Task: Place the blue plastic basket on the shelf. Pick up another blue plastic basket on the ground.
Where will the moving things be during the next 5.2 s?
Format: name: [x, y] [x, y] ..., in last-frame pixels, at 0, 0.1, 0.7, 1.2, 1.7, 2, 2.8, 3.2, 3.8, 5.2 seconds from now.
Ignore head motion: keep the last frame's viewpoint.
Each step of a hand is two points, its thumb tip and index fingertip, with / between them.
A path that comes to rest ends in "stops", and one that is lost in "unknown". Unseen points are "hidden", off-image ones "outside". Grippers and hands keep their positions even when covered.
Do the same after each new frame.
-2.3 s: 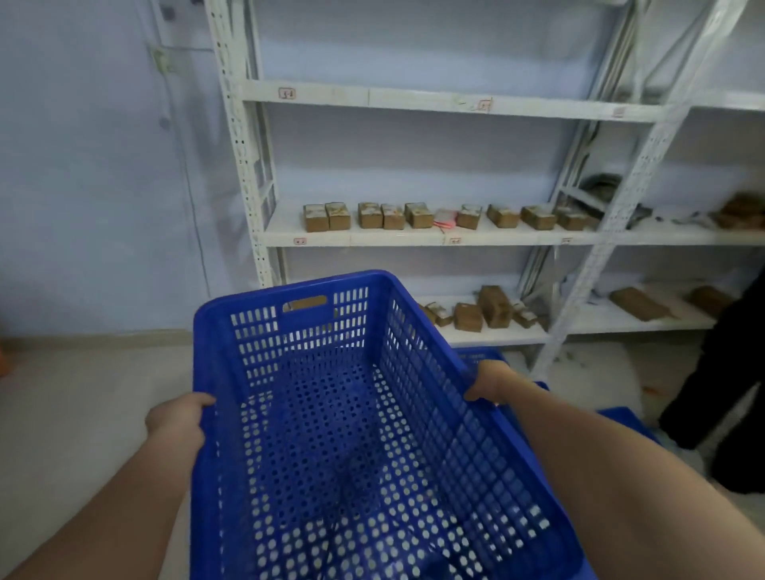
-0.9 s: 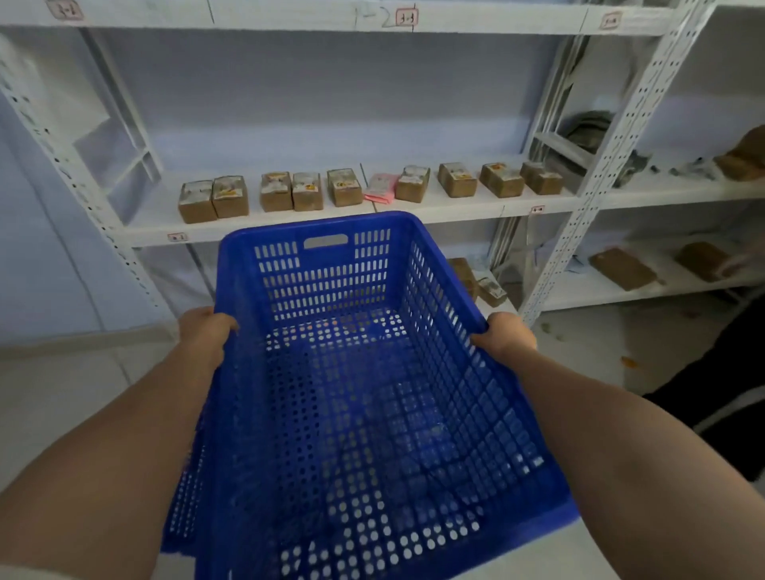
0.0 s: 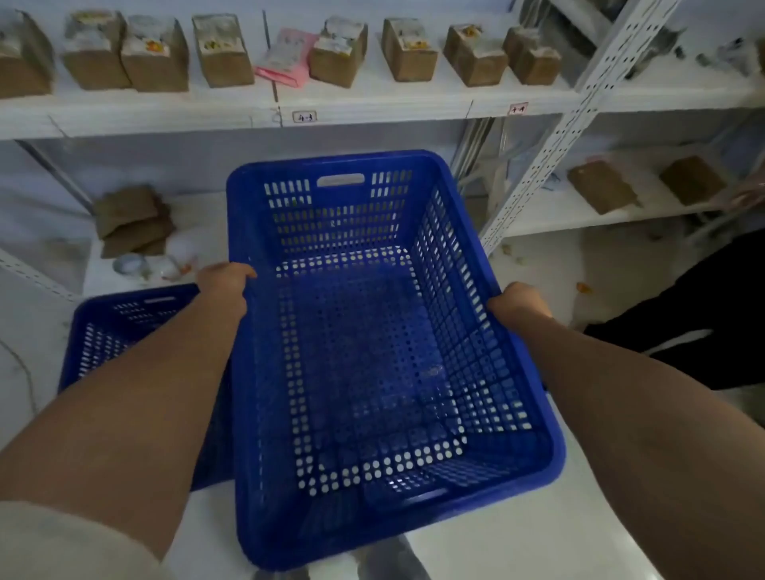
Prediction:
large blue plastic basket: [371, 353] [378, 346] [390, 332] [386, 329] [382, 332] [377, 331] [377, 331] [379, 331] [379, 332] [429, 307]
left hand: [260, 276]/[248, 273] [275, 277]/[266, 277] [306, 279]/[293, 271] [309, 273]/[303, 279] [308, 280]/[301, 287] [306, 278]/[300, 286] [311, 289]/[309, 297] [313, 292]/[314, 299] [314, 309]/[311, 316] [106, 365]/[102, 366]
right hand: [494, 303]/[499, 307] [497, 299]/[500, 303] [485, 303]/[488, 307] [471, 305]/[474, 311] [466, 315]/[470, 318] [468, 322]/[471, 325] [471, 321]/[474, 318] [473, 322]/[478, 318] [474, 327]/[473, 332] [298, 319]/[299, 330]

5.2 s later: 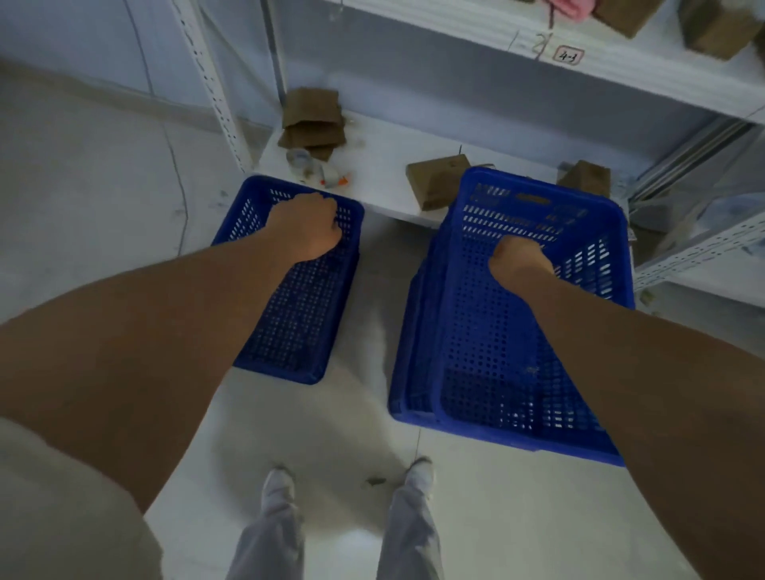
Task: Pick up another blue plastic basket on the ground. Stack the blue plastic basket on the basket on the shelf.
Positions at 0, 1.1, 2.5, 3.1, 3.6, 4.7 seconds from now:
large blue plastic basket: [293, 287] [293, 287] [281, 295] [262, 308] [239, 208] [469, 283]
left hand: [333, 221]/[322, 222] [217, 225]/[211, 226] [208, 283]/[199, 291] [182, 265]/[168, 268] [113, 117]/[83, 117] [206, 25]/[190, 28]
right hand: [499, 258]/[500, 268] [335, 253]/[339, 258] [335, 312]/[345, 306] [348, 294]/[364, 293] [391, 194]/[396, 202] outside

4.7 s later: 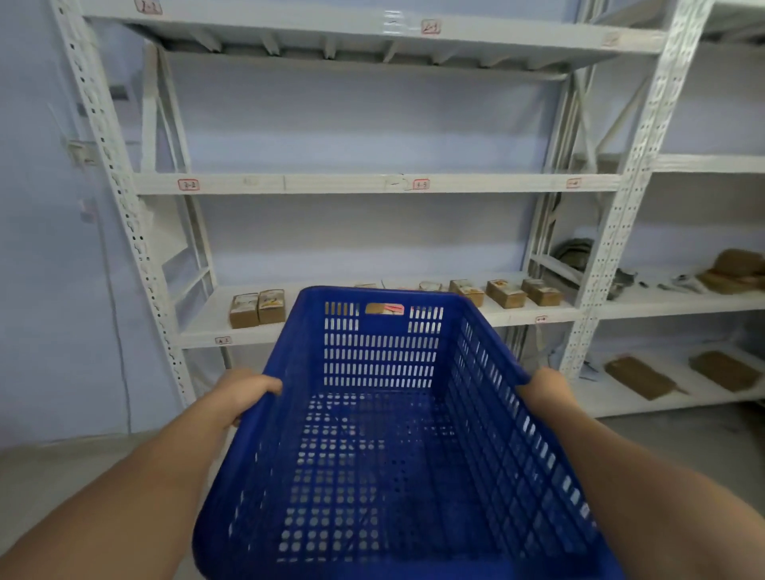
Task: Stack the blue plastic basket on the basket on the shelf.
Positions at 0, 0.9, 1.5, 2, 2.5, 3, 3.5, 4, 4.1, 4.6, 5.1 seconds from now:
large blue plastic basket: [388, 448] [489, 412] [492, 417] [501, 417] [501, 426] [502, 423] stops
left hand: [281, 396]/[272, 397] [408, 378]/[402, 395] [417, 399]/[411, 413] [421, 409]/[408, 422] [423, 410]/[408, 423] [421, 409]/[407, 414] [487, 385]/[472, 387] [536, 394]/[518, 399] [535, 393]/[517, 397] [571, 366]/[555, 373] [688, 380]/[669, 385]
right hand: [524, 388]/[527, 399] [587, 376]/[596, 385] [570, 386]/[580, 394] [575, 381]/[582, 388] [578, 387]/[581, 393] [582, 391]/[583, 392] [599, 371]/[607, 379] [622, 384]/[622, 389] [629, 385]/[628, 391] [670, 383]/[668, 389] [726, 407]/[717, 409]

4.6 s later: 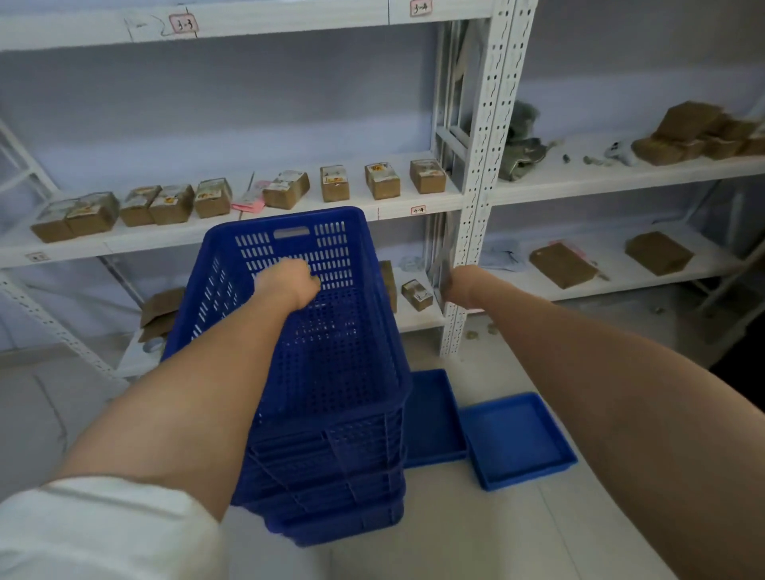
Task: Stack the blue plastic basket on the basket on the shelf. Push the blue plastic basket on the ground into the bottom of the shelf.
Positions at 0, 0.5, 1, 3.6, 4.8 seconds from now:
shallow blue perforated tray: [516, 440] [516, 440] [516, 440] hidden [423, 406]
left hand: [314, 276]/[301, 286] [467, 285]/[452, 291] [459, 306]/[450, 311] unknown
right hand: [446, 289]/[453, 294] [531, 309]/[528, 311] [519, 316]/[519, 320] unknown

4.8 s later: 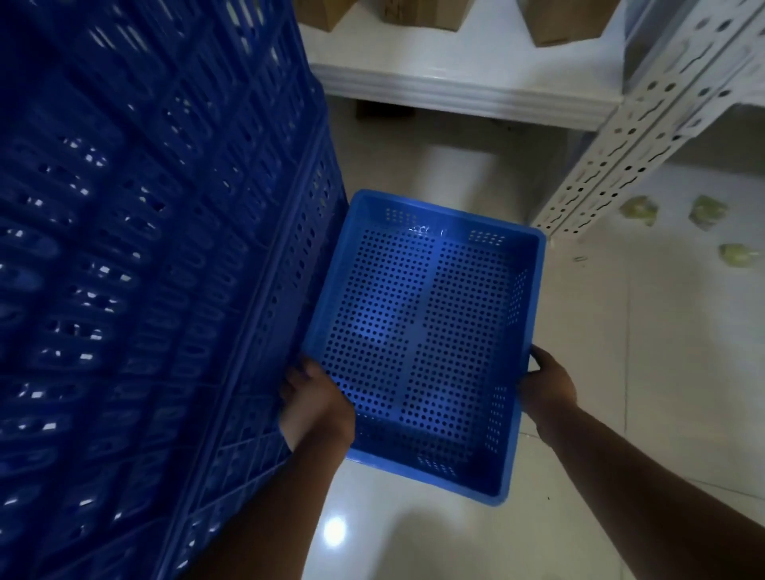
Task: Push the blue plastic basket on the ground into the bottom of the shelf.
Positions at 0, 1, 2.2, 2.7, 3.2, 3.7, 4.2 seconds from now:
shallow blue perforated tray: [421, 335] [417, 340] [417, 342] [416, 334] [426, 350] [420, 352] [426, 358]
left hand: [333, 389]/[296, 354] [327, 402]/[293, 369] [317, 432]/[287, 408] [323, 428]/[281, 406] [298, 445]/[289, 435] [299, 447]/[293, 427] [319, 437]/[308, 427]
right hand: [531, 385]/[527, 343] [514, 385]/[529, 346] [545, 477]/[561, 465] [514, 462]/[511, 454] [529, 480]/[532, 480] [527, 482]/[511, 466] [557, 442]/[525, 411]

